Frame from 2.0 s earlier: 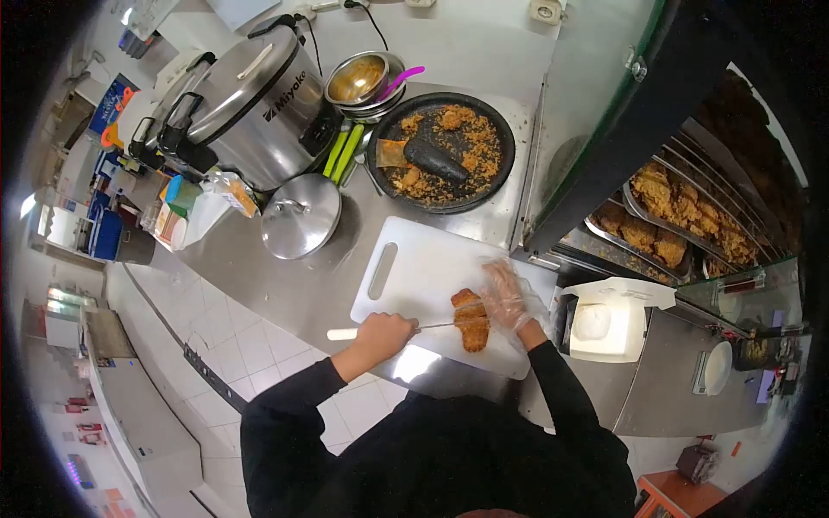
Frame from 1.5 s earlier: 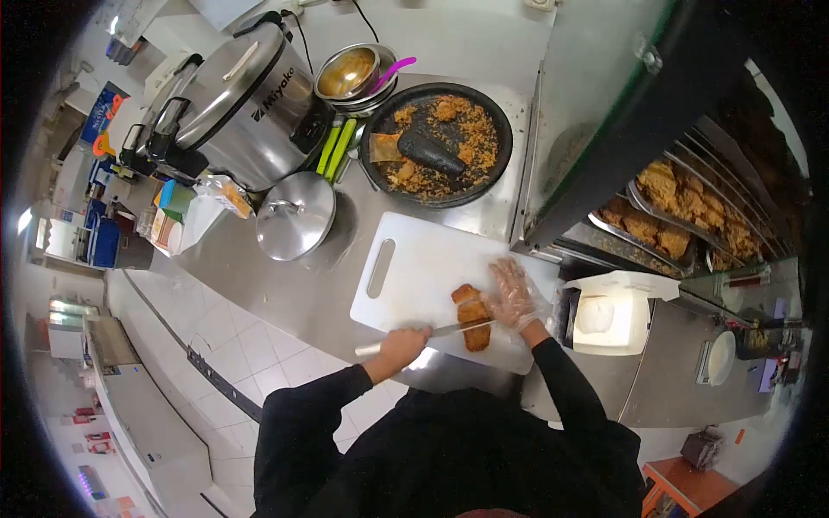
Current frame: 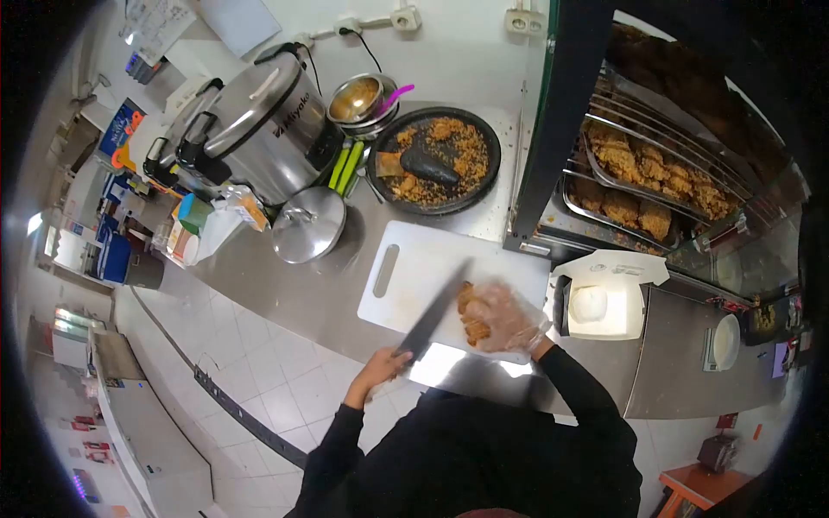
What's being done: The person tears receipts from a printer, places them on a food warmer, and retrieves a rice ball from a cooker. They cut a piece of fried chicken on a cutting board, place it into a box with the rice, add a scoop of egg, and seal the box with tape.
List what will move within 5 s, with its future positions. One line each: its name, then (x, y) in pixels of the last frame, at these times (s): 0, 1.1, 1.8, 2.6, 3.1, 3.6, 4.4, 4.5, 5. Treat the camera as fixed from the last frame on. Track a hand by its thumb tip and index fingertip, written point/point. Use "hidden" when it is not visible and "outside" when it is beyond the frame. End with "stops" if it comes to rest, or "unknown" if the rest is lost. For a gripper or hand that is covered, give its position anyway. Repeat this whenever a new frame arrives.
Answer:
white-handled kitchen knife: (425, 326) (497, 344) (499, 318) (438, 174) (444, 171) (442, 180) stops
fried chicken fillet: (473, 315) (616, 314) stops
sliding glass warmer door: (732, 253) (732, 253) (732, 253) (732, 253) (782, 261) (700, 196) (691, 172) stops
left hand: (411, 350)/(402, 363) (473, 359)/(467, 363) (477, 359)/(474, 361) (432, 203)/(431, 187) (430, 207)/(425, 191) (500, 261)/(506, 253) (492, 272)/(471, 249) (482, 254)/(455, 232) (415, 145)/(384, 135)
right hand: (482, 334)/(474, 294) (607, 321)/(614, 295) (470, 325)/(506, 293) (438, 212)/(439, 189) (736, 233)/(741, 235) (611, 191)/(624, 190) (506, 242)/(574, 221) (454, 267)/(508, 238) (489, 353)/(499, 333)

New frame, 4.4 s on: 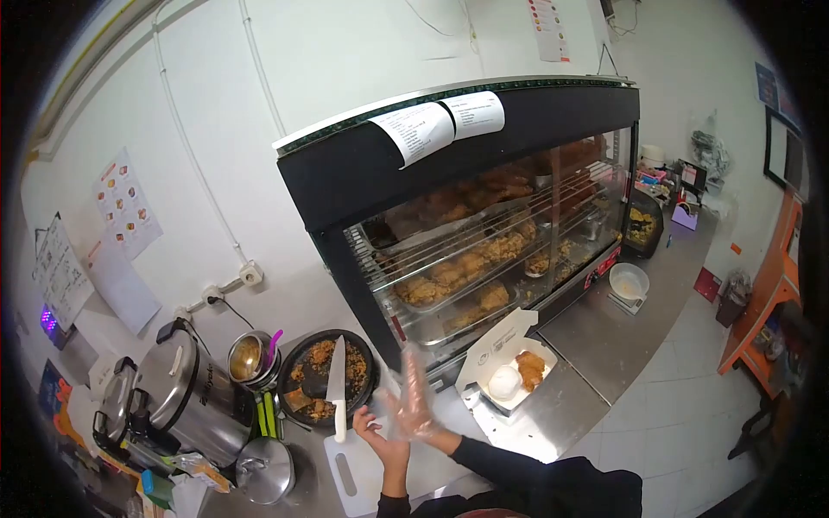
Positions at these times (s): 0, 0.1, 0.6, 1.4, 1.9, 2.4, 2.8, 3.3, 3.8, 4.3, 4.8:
fried chicken fillet: (530, 370) (530, 370) (530, 370) (561, 370) (670, 319) (668, 267) stops
white takeaway box with rice ball: (516, 376) (516, 376) (516, 376) (541, 370) (661, 318) (666, 261) stops
printed paper receipt: (475, 114) (475, 114) (475, 114) (531, 154) (657, 259) (661, 223) (677, 198) (680, 193) (686, 232) (665, 231) (664, 232)
black mesh food cover: (641, 224) (641, 224) (641, 224) (641, 224) (641, 224) (641, 224) (622, 212) (633, 186) (621, 199) stops
left hand: (400, 415)/(374, 410) (385, 410)/(359, 408) (306, 374)/(280, 376) (529, 164)/(519, 149) (660, 264)/(652, 252) (668, 230)/(660, 220) (685, 202)/(674, 195) (689, 197)/(677, 192) (676, 217)/(675, 222) (652, 225)/(655, 228) (652, 226)/(655, 229)
right hand: (382, 389)/(409, 349) (369, 425)/(384, 388) (455, 467)/(449, 451) (582, 358)/(581, 363) (684, 307)/(684, 313) (675, 244)/(673, 252) (655, 222)/(653, 226) (665, 192)/(655, 184) (639, 224)/(632, 216) (635, 219)/(629, 212) (657, 218)/(647, 218)

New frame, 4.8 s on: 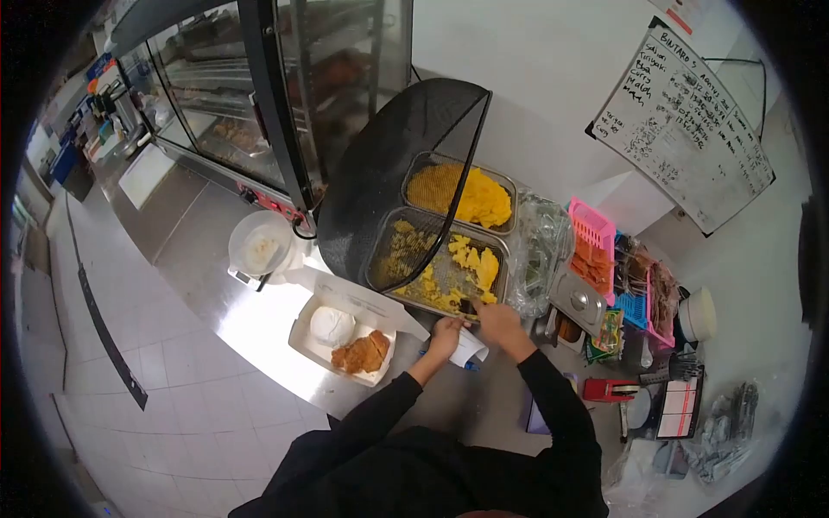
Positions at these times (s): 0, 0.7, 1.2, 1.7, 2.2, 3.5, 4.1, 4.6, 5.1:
white takeaway box with rice ball: (345, 337) (345, 337) (345, 337) (345, 337) (345, 337) (340, 334) (348, 340) (380, 361) (384, 359)
printed paper receipt: (469, 348) (467, 350) (474, 345) (465, 350) (443, 408) (299, 295) (301, 300) (327, 319) (330, 324)
black mesh food cover: (399, 181) (399, 181) (399, 181) (399, 181) (399, 181) (399, 181) (399, 181) (451, 220) (446, 233)
black serving scoop: (469, 308) (484, 252) (475, 308) (484, 302) (486, 311) (379, 325) (454, 273) stops
portion of scrambled egg: hidden hidden hidden (475, 303) (477, 297) (369, 330) (387, 343) stops
left hand: (462, 311)/(466, 323) (462, 312)/(466, 323) (460, 313)/(461, 324) (461, 315)/(464, 324) (435, 389)/(444, 383) (337, 338)/(313, 296) (306, 306)/(308, 299) (338, 327)/(335, 315) (344, 332)/(332, 317)
right hand: (486, 317)/(475, 294) (491, 265)/(486, 243) (487, 314)/(484, 299) (490, 294)/(484, 287) (495, 308)/(495, 313) (365, 353)/(381, 325) (470, 254)/(481, 237) (522, 284)/(524, 271) (526, 278)/(526, 267)

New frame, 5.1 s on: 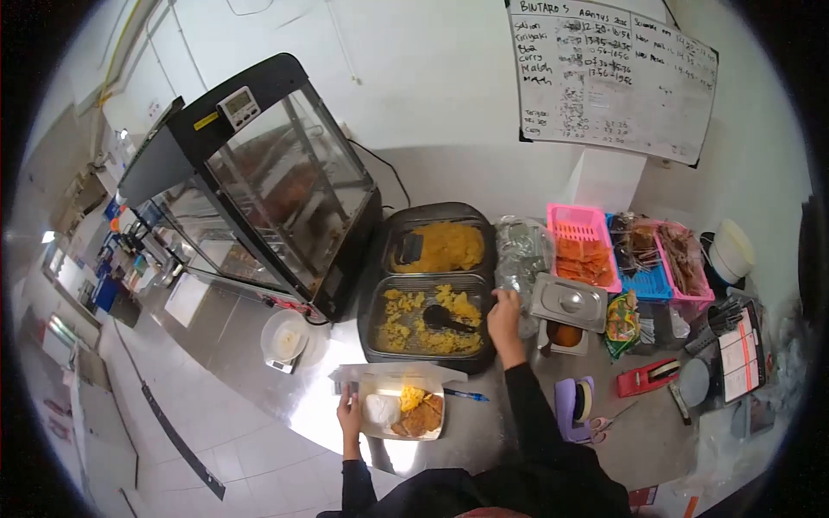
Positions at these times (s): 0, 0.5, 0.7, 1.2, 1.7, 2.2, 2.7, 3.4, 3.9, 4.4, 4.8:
fried chicken fillet: (418, 417) (418, 417) (418, 417) (418, 417) (457, 437) (496, 433) stops
white takeaway box with rice ball: (399, 408) (404, 409) (403, 409) (395, 408) (430, 431) (493, 426) stops
printed paper receipt: (345, 386) (342, 383) (341, 381) (349, 389) (383, 401) (379, 414) (644, 336) (603, 375) (554, 394) (549, 376) (558, 410)
portion of scrambled egg: (411, 396) (411, 396) (411, 396) (431, 407) (453, 418) hidden hidden hidden hidden hidden hidden
small clear packet of green flakes: hidden hidden (506, 278) (374, 392) (420, 415) (482, 412) stops
brown sauce sachet: hidden hidden hidden hidden hidden hidden hidden hidden hidden (687, 274) (640, 307)
left hand: (356, 390)/(347, 381) (354, 391)/(344, 381) (356, 392)/(346, 382) (360, 391)/(358, 382) (384, 415)/(387, 415) (401, 418)/(384, 412) (650, 368)/(625, 312) (616, 411)/(578, 360) (577, 418)/(523, 378) (574, 410)/(503, 370) (535, 457)/(509, 390)
right hand: (499, 301)/(496, 292) (504, 297)/(504, 286) (500, 294)/(500, 281) (387, 395)/(372, 385) (481, 441)/(480, 421) (572, 440)/(568, 417) (640, 275)/(638, 274) (665, 264)/(668, 263) (685, 269)/(699, 268) (685, 268)/(691, 261) (663, 300)/(657, 293)

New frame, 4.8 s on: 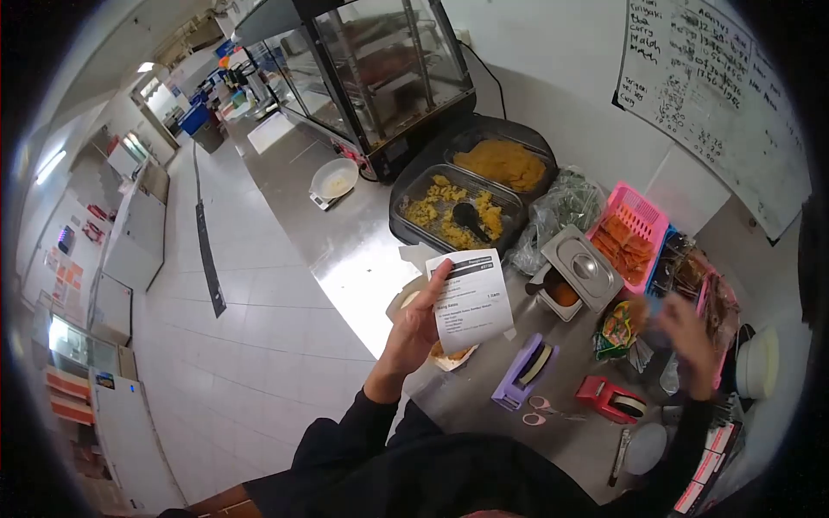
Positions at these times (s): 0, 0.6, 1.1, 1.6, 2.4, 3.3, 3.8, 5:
printed paper receipt: (470, 299) (412, 281) (424, 274) (491, 312) (537, 350) (484, 319) (428, 287) (304, 212)
brown sauce sachet: (640, 312) (469, 330) stops
black drinking straw: hidden hidden (610, 431) (610, 431) (633, 432) (736, 404) (720, 400) hidden
left hand: (409, 306)/(447, 260) (369, 290)/(396, 255) (396, 274)/(402, 245) (470, 318)/(472, 274) (516, 366)/(525, 316) (462, 337)/(469, 291) (406, 303)/(414, 263) (287, 222)/(300, 200)
right hand: (661, 314)/(660, 304) (527, 292)/(533, 284) (603, 395)/(627, 367) (575, 469)/(584, 467) (606, 443)/(621, 441) (731, 391)/(742, 389) (717, 400)/(728, 396) (541, 230)/(543, 226)

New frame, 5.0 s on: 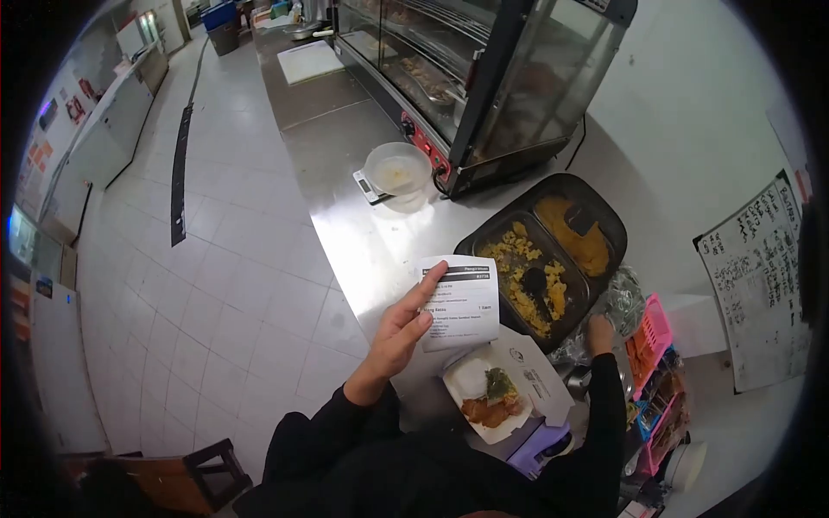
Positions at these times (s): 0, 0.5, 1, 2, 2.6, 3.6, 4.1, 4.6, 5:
fried chicken fillet: (491, 411) (491, 411) (491, 411) (491, 411) (445, 322) (469, 347) stops
white takeaway box with rice ball: (492, 391) (492, 391) (492, 391) (499, 404) (434, 301) (455, 332) stops
printed paper receipt: (460, 302) (517, 394) (504, 495) (487, 495) (466, 460) (474, 464) stops
small clear packet of green flakes: (497, 383) (497, 383) (497, 383) (497, 383) (438, 297) (460, 324) stops
small clear packet of green flakes: hidden (576, 446) (521, 495) (531, 499) stops
brown sauce sachet: (515, 408) (515, 408) (515, 408) (515, 408) (458, 303) (481, 330) stops
blue pen: hidden hidden hidden hidden (503, 357) (446, 481) (450, 488) (444, 489) (435, 477)
left hand: (433, 314)/(439, 263) (497, 405)/(504, 356) (497, 497)/(517, 487) (503, 368)/(501, 352) (401, 275)/(396, 271) (447, 481)/(452, 467) (459, 480)/(457, 479) (453, 479)/(451, 478) (444, 470)/(444, 470)
right hand: (591, 322)/(593, 317) (597, 446)/(599, 434) (528, 506)/(538, 500) (482, 507)/(489, 500) (463, 471)/(469, 462) (467, 477)/(483, 463) stops

